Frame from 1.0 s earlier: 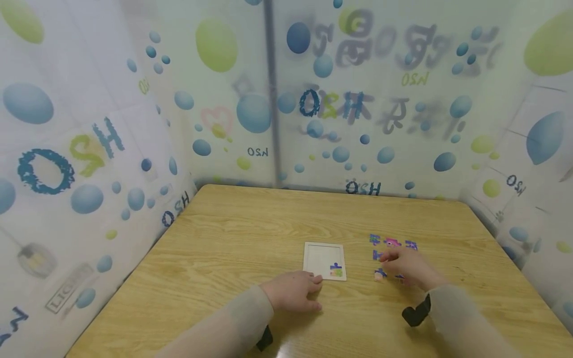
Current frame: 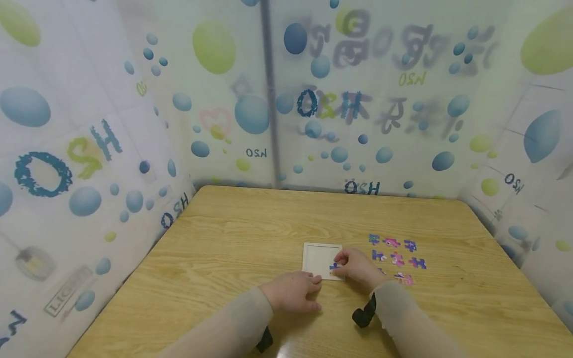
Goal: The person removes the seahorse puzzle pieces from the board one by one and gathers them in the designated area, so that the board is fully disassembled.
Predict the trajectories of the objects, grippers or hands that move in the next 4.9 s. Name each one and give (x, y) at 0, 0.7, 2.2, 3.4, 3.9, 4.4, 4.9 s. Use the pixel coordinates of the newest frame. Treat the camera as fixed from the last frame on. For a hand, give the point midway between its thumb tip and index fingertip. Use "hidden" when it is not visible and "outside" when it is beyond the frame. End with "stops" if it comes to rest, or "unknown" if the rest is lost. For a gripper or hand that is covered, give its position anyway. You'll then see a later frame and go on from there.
blue and yellow-green puzzle piece: (335, 268) (335, 269) (336, 269) (336, 269) (336, 269) (341, 265) (367, 262)
right hand: (328, 268) (329, 269) (330, 268) (332, 266) (332, 263) (336, 258) (361, 255)

